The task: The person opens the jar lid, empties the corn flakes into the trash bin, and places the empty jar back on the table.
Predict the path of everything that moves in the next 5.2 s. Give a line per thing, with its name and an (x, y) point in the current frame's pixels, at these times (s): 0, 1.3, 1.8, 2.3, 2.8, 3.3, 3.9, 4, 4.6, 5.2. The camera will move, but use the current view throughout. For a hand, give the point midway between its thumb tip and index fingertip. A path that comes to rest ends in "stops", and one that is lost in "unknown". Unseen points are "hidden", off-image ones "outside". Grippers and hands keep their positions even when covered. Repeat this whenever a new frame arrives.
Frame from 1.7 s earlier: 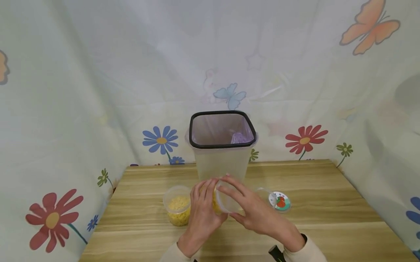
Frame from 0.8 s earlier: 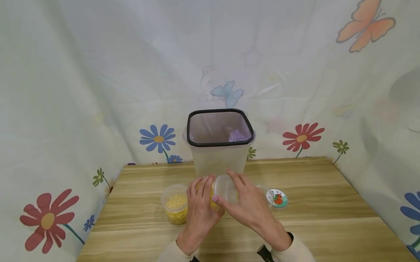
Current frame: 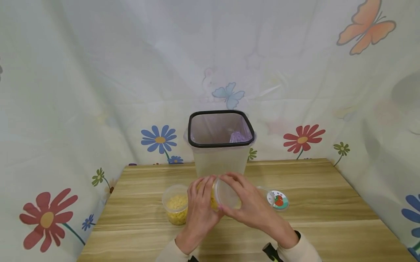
right hand: (222, 190) (224, 181) (222, 189) (224, 197) (221, 188) (223, 182) (221, 188) (220, 189) (222, 199) (222, 187)

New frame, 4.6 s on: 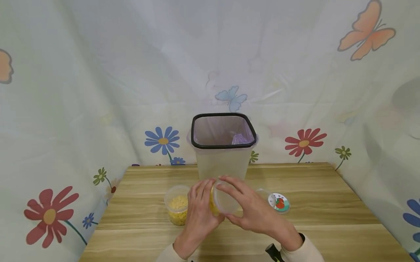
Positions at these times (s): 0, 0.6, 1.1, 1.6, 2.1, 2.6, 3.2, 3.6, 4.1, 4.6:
clear plastic jar: (211, 198) (210, 198) (211, 197) (211, 197) (209, 197) (207, 197) (203, 195) stops
round translucent jar lid: (226, 196) (226, 195) (227, 194) (228, 195) (231, 194) (236, 196) (235, 200) (234, 203) (234, 207) (234, 211)
left hand: (224, 195) (223, 192) (223, 191) (223, 192) (222, 193) (215, 192) (210, 191) stops
right hand: (224, 199) (224, 187) (224, 186) (222, 189) (225, 191) (231, 191) (230, 197) (228, 202) (229, 205) (229, 209)

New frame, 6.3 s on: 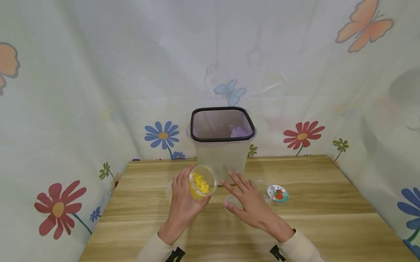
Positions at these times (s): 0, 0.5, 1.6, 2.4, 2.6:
clear plastic jar: (199, 184) (197, 180) (194, 147) (194, 127) (194, 124)
left hand: (206, 180) (204, 176) (200, 145) (199, 125) (200, 122)

